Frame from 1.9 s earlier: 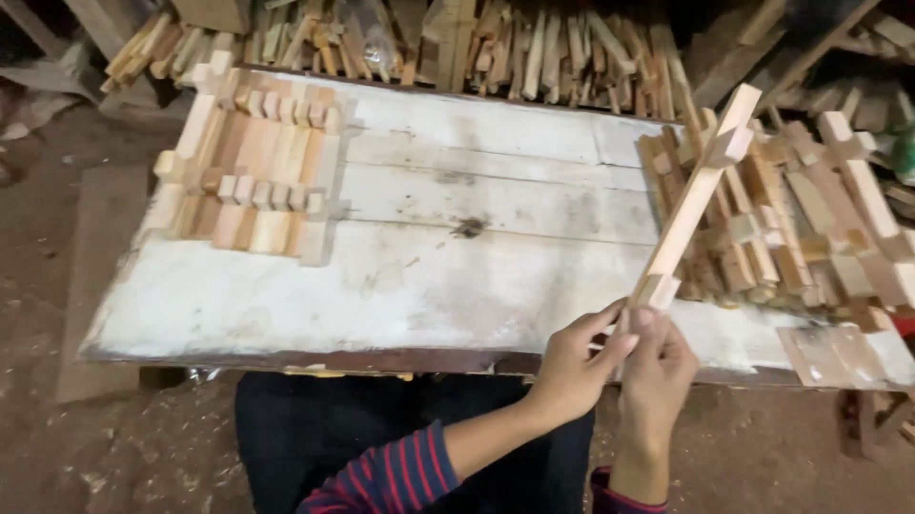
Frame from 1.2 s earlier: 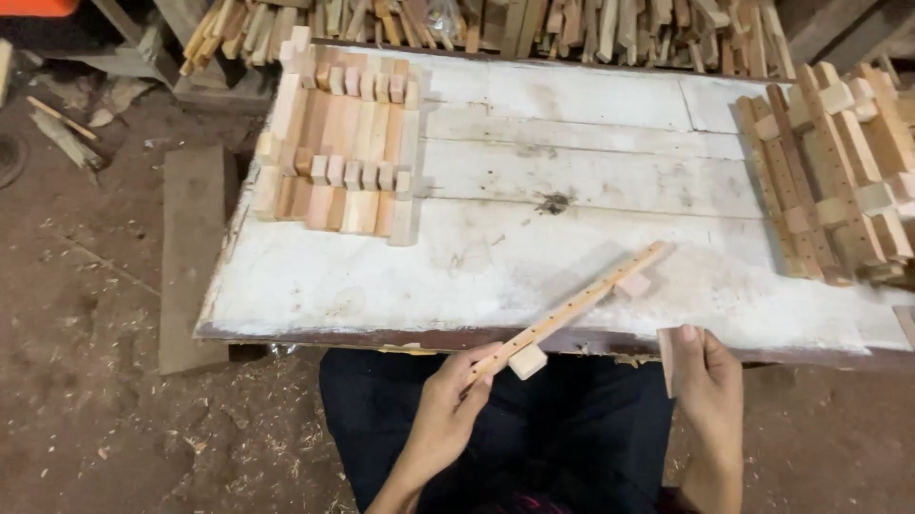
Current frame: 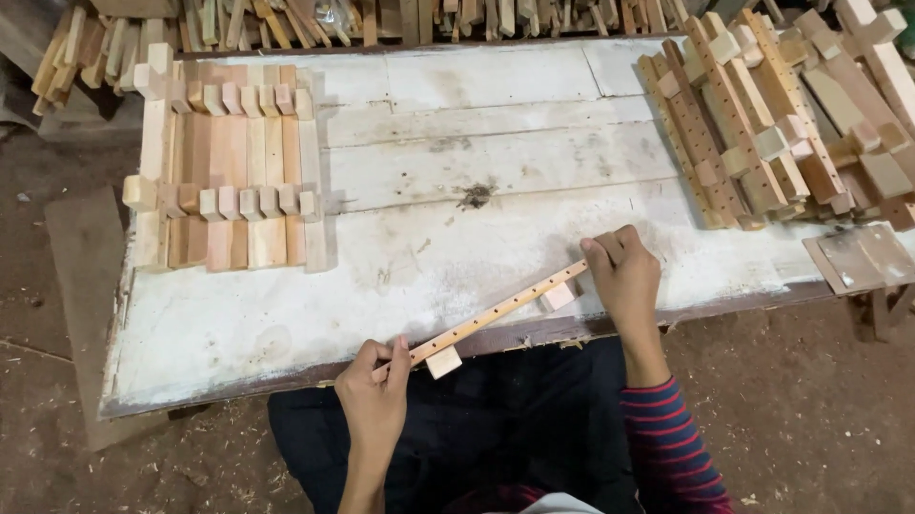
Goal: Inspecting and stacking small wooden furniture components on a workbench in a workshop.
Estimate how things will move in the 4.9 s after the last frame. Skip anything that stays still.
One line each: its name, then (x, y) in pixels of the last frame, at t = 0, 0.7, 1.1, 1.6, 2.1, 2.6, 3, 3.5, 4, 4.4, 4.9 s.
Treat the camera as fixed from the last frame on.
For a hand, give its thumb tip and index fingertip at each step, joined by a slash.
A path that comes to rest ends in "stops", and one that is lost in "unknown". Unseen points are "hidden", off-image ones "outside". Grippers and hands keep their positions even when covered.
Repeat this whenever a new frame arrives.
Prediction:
small folded piece of sandpaper: (595, 251) (575, 265) (592, 254) (591, 258) (599, 253) (602, 252) (585, 259) (582, 257) (584, 253) (571, 260) (521, 287)
left hand: (401, 341)/(398, 373) (396, 337)/(393, 372) (398, 337)/(397, 372) (399, 327)/(393, 365) (393, 324)/(392, 359) (398, 325)/(397, 357) (397, 325)/(396, 355) (396, 325)/(396, 357) (391, 333)/(393, 364) stops
right hand: (588, 242)/(599, 263) (570, 252)/(582, 264) (587, 239)/(594, 255) (590, 244)/(612, 251) (599, 241)/(609, 234) (609, 240)/(628, 248) (592, 244)/(597, 237) (586, 246)/(591, 233) (592, 238)/(594, 234) (582, 247)/(588, 243) (532, 278)/(532, 263)

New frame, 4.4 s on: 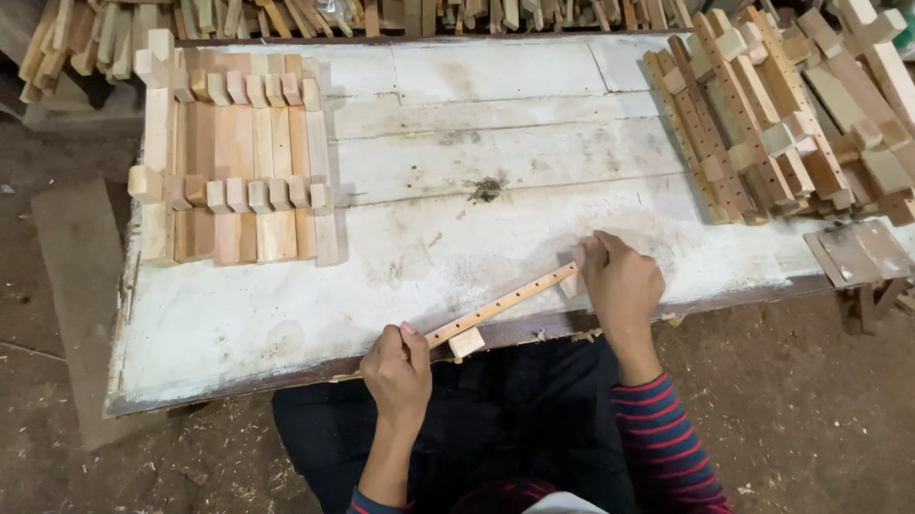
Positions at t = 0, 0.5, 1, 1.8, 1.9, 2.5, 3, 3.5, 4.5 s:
small folded piece of sandpaper: (582, 254) (533, 281) (476, 309) (519, 289) (566, 262) (527, 285) (479, 310) (602, 247) (412, 328)
left hand: (405, 328)/(408, 359) (404, 329)/(407, 358) (404, 325)/(407, 356) (405, 327)/(407, 357) (405, 327)/(406, 358) (401, 325)/(411, 340) (402, 324)/(410, 334) (382, 317)/(419, 338) (390, 328)/(398, 318)
right hand: (593, 242)/(599, 238) (544, 272)/(544, 257) (486, 295)/(486, 282) (534, 275)/(529, 277) (585, 246)/(573, 255) (532, 277)/(537, 271) (482, 298)/(485, 289) (617, 237)/(618, 236) (424, 324)/(429, 316)

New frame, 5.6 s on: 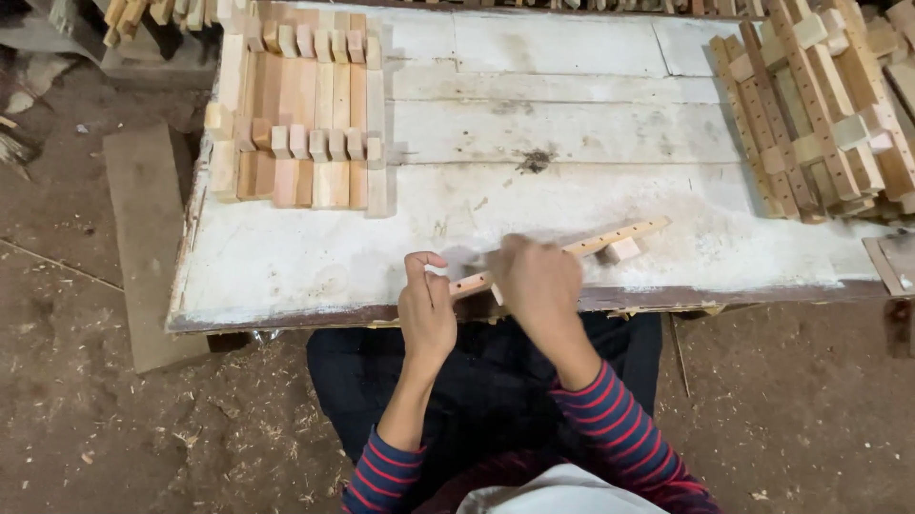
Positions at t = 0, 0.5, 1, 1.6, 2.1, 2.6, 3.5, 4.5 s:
small folded piece of sandpaper: (495, 263) (608, 227) (627, 224) (659, 227) (655, 229) (638, 218) (597, 234) (537, 263)
left hand: (433, 277)/(440, 272) (433, 273)/(443, 276) (432, 268)/(449, 281) (469, 283)/(461, 302) (423, 264)/(459, 274) (438, 272)/(437, 307) (421, 281)/(444, 302) (424, 277)/(443, 294)
right hand: (502, 256)/(510, 258) (623, 220)/(621, 216) (634, 212)/(632, 209) (670, 215)/(667, 224) (664, 213)/(661, 238) (650, 199)/(651, 216) (603, 224)/(617, 232) (537, 249)/(547, 257)

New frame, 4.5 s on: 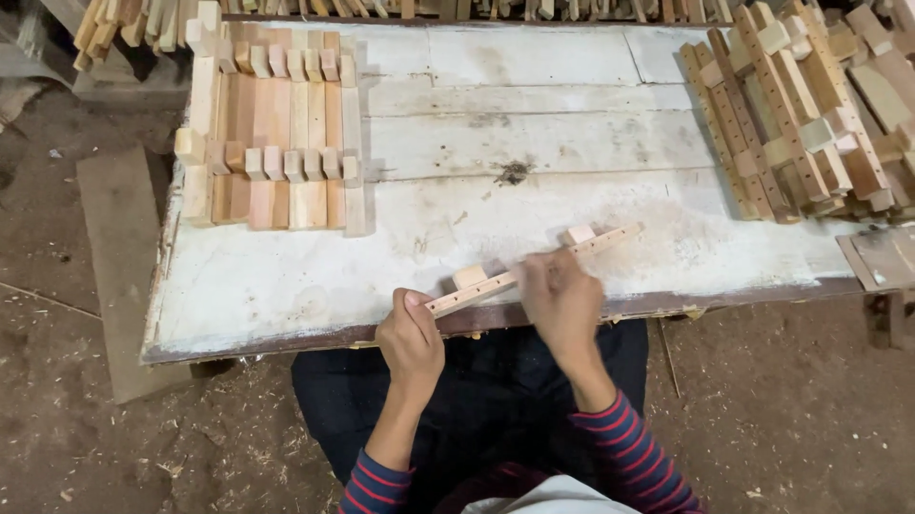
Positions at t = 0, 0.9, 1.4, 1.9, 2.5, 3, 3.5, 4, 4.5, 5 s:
drilled wooden strip with two blocks: (523, 273) (536, 267) (543, 269) (534, 276) stops
small folded piece of sandpaper: (520, 277) (441, 304) (453, 302) (513, 283) (629, 234) (606, 246) (638, 228) (623, 240) (607, 246) (531, 276)
left hand: (406, 296)/(427, 312) (416, 298)/(417, 290) (440, 297)/(429, 290) (434, 296)/(425, 292) stops
right hand: (519, 263)/(530, 271) (452, 288)/(460, 302) (456, 293)/(466, 299) (518, 271)/(524, 276) (643, 225)/(650, 233) (616, 236)/(623, 245) (653, 221)/(660, 229) (635, 233)/(647, 242) (619, 237)/(629, 245) (536, 269)/(543, 272)

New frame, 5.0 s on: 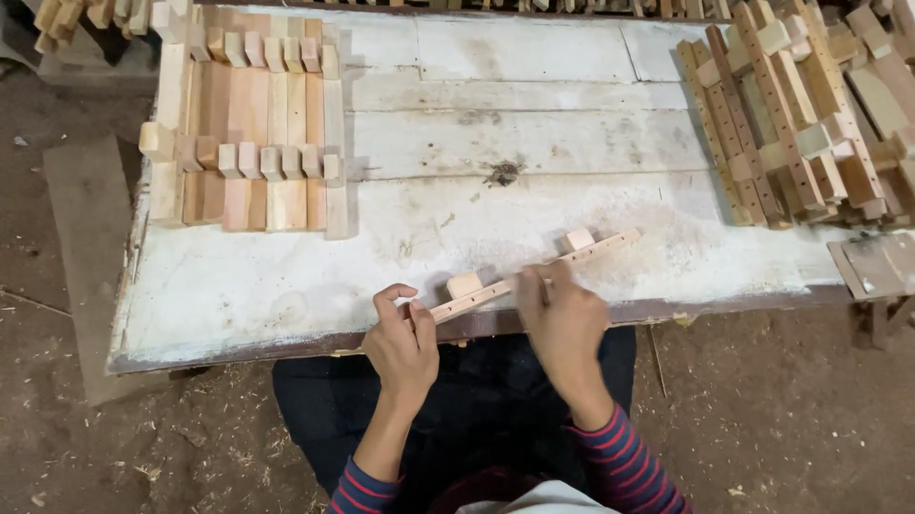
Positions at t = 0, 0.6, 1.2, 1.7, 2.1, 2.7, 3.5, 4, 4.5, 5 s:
small folded piece of sandpaper: (518, 284) (652, 253) (623, 239) (613, 244) (615, 241) (610, 239) (614, 249) (615, 257) (614, 257) (596, 280)
left hand: (412, 305)/(411, 298) (424, 319)/(403, 303) (417, 313)/(409, 311) stops
right hand: (523, 277)/(530, 280) (675, 233)/(675, 256) (634, 224)/(646, 242) (623, 230)/(636, 247) (629, 227)/(642, 245) (614, 242)/(638, 235) (610, 233)/(619, 241) (617, 242)/(620, 253) (612, 246)/(619, 258) (616, 246)/(607, 266)

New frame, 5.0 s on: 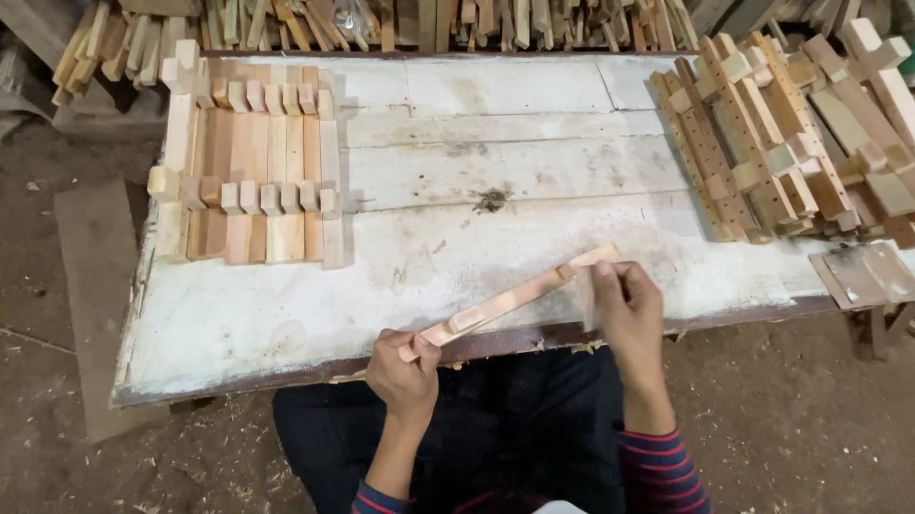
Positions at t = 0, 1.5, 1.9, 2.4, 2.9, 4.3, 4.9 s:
small folded piece of sandpaper: (586, 297) (508, 304) (543, 282) (503, 305) (538, 278) (545, 274) (581, 264)
left hand: (416, 335)/(406, 340) (421, 329)/(415, 338) (420, 331)/(414, 340) (424, 332)/(417, 340) (429, 331)/(421, 338) (425, 324)/(424, 344) (427, 319)/(427, 359)
right hand: (603, 264)/(596, 283) (504, 323)/(500, 302) (538, 293)/(540, 274) (491, 332)/(489, 309) (529, 293)/(532, 273) (544, 287)/(549, 263) (577, 278)/(586, 252)

